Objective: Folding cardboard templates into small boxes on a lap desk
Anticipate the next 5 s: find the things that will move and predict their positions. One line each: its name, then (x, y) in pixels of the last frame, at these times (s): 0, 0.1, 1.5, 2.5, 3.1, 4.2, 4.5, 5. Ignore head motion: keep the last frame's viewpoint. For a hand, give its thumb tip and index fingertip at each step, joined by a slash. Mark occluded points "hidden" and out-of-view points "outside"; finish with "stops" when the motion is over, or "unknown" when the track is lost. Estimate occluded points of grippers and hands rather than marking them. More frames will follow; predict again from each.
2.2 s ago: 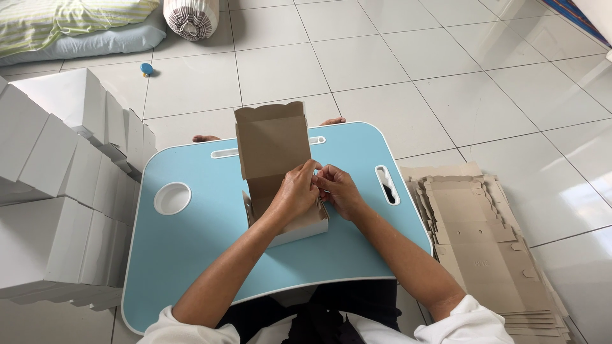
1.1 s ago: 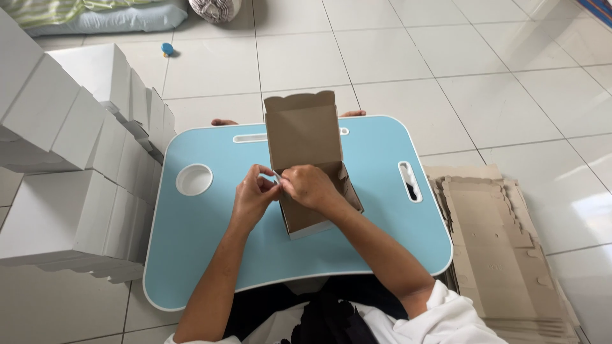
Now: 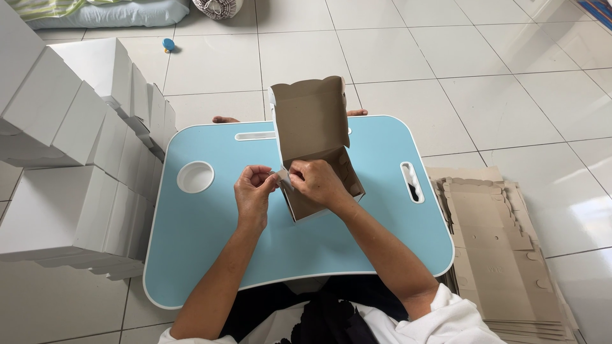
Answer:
white cardboard box with scalloped lid: (316, 162) (316, 162) (313, 171) (316, 176) (302, 166) (291, 164) (292, 164) (310, 169)
left hand: (279, 175)/(270, 170) (278, 174)/(269, 171) (286, 146)/(283, 155) (313, 166)/(308, 161) (320, 156)/(321, 153) (323, 166)/(327, 161) (331, 171)/(335, 165) (284, 158)/(275, 145)
right hand: (289, 176)/(294, 181) (288, 177)/(294, 184) (344, 143)/(338, 137) (325, 162)/(336, 139) (331, 165)/(342, 148) (331, 169)/(330, 166) (333, 174)/(345, 157) (344, 159)/(352, 135)

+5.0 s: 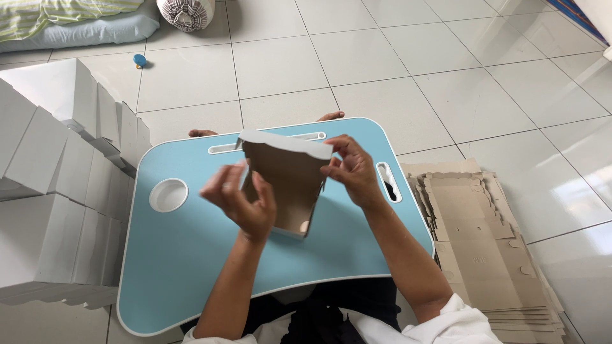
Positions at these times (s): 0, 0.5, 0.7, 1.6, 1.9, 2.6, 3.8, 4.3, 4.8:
white cardboard box with scalloped lid: (285, 182) (303, 189) (316, 193) (330, 187) (335, 182) (335, 180) (290, 182) (292, 181) (299, 184)
left hand: (254, 175)/(242, 162) (273, 165)/(257, 159) (293, 176)/(288, 177) (313, 184)/(317, 186) (301, 180)/(303, 176) (300, 179)/(301, 177) (237, 164)/(244, 174) (249, 163)/(242, 143) (256, 188)/(275, 162)
right hand: (318, 170)/(325, 144) (343, 137)/(358, 127) (321, 190)/(325, 174) (334, 176)/(333, 184) (318, 174)/(316, 177) (309, 182)/(310, 180) (329, 155)/(348, 133) (326, 156)/(323, 163) (322, 163)/(310, 148)

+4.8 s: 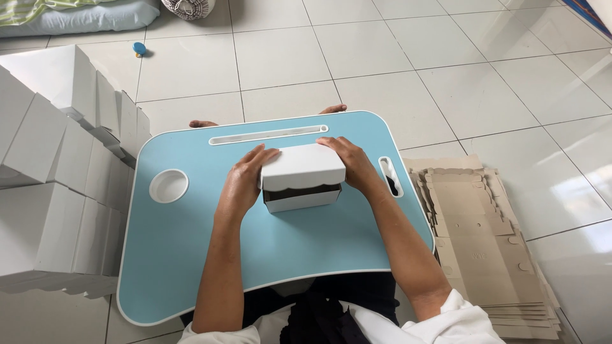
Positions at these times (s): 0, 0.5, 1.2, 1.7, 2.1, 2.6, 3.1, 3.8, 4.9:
white cardboard box with scalloped lid: (302, 176) (301, 176) (296, 175) (293, 169) (295, 168) (299, 163) (285, 159) (257, 193) outside
left hand: (259, 179)/(279, 153) (243, 179)/(267, 141) (275, 163)/(261, 137) (268, 163)/(257, 138) (266, 156)/(247, 129) (299, 166)/(285, 143) (277, 156)/(252, 141) (240, 188)/(225, 182) outside
right hand: (327, 155)/(315, 139) (343, 154)/(320, 131) (309, 166)/(309, 139) (293, 193)/(278, 171) (286, 201)/(278, 171) (306, 159)/(310, 137) (316, 147)/(313, 126) (309, 152)/(295, 143) (283, 178)/(271, 179)

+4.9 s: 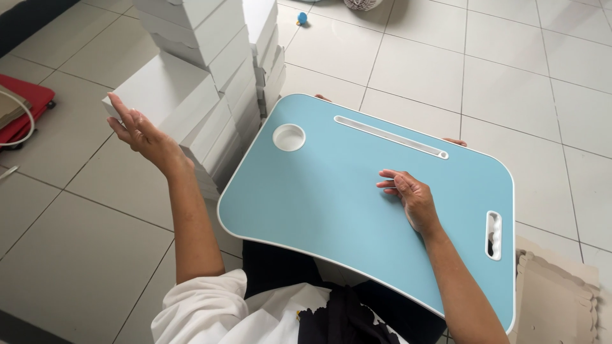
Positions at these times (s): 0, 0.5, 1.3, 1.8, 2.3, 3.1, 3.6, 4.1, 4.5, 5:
white cardboard box with scalloped lid: (164, 98) (204, 100) stops
flat brown and white cardboard template: (557, 304) (557, 304) (557, 304) (557, 304) outside (523, 238) (423, 195) (409, 187) (398, 191) (397, 197)
left hand: (132, 115)/(113, 97) (321, 179)/(320, 149) (437, 232)/(442, 202) (451, 228)/(452, 200) (449, 224)/(451, 196) (439, 196)/(441, 167) (369, 143)/(364, 131) (349, 270)/(363, 215) (322, 268)/(338, 221) (321, 237)/(325, 202)
right hand: (397, 178)/(383, 173) (372, 201)/(373, 185) (544, 310)/(556, 313) (526, 302)/(556, 316) (535, 305)/(535, 307) (434, 205)/(435, 214) (396, 225)/(397, 203) (376, 211)/(380, 193) (383, 300)/(407, 254) (425, 279)/(431, 255)

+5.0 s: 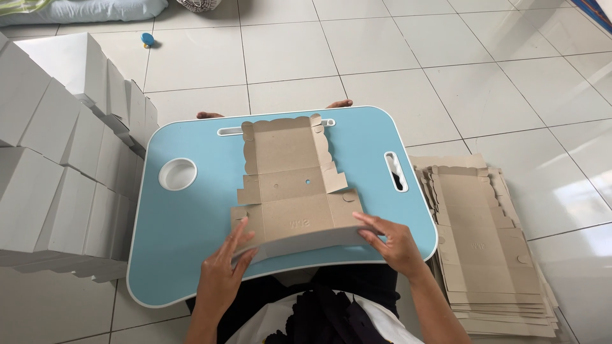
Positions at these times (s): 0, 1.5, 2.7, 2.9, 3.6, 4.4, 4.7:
flat brown and white cardboard template: (292, 189) (290, 201) (286, 183) (287, 187) (283, 185) stops
left hand: (257, 252)/(244, 218) (253, 281)/(264, 248) (282, 208)/(281, 184) (297, 209)/(291, 181) (306, 201)/(297, 173) (316, 194)/(302, 166) (300, 183)/(297, 162)
right hand: (360, 235)/(355, 214) (357, 264)/(343, 238) (329, 175)/(327, 158) (312, 185)/(303, 171) (305, 168)/(306, 146) (302, 148)/(300, 139) (290, 146)/(292, 127)

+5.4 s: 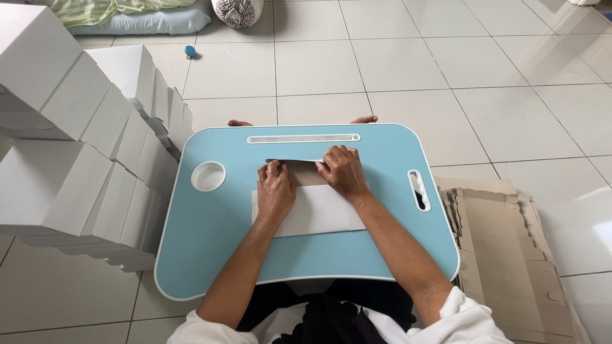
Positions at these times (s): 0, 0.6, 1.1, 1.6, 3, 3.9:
left hand: (290, 181)/(285, 167) (307, 186)/(304, 163) (313, 185)/(300, 164) (311, 182)/(291, 162) (309, 180)/(292, 159) (296, 178)/(279, 158)
right hand: (316, 162)/(325, 163) (317, 167)/(324, 171) (313, 178)/(313, 164) (315, 178)/(327, 161) (318, 174)/(329, 154) (313, 180)/(310, 161)

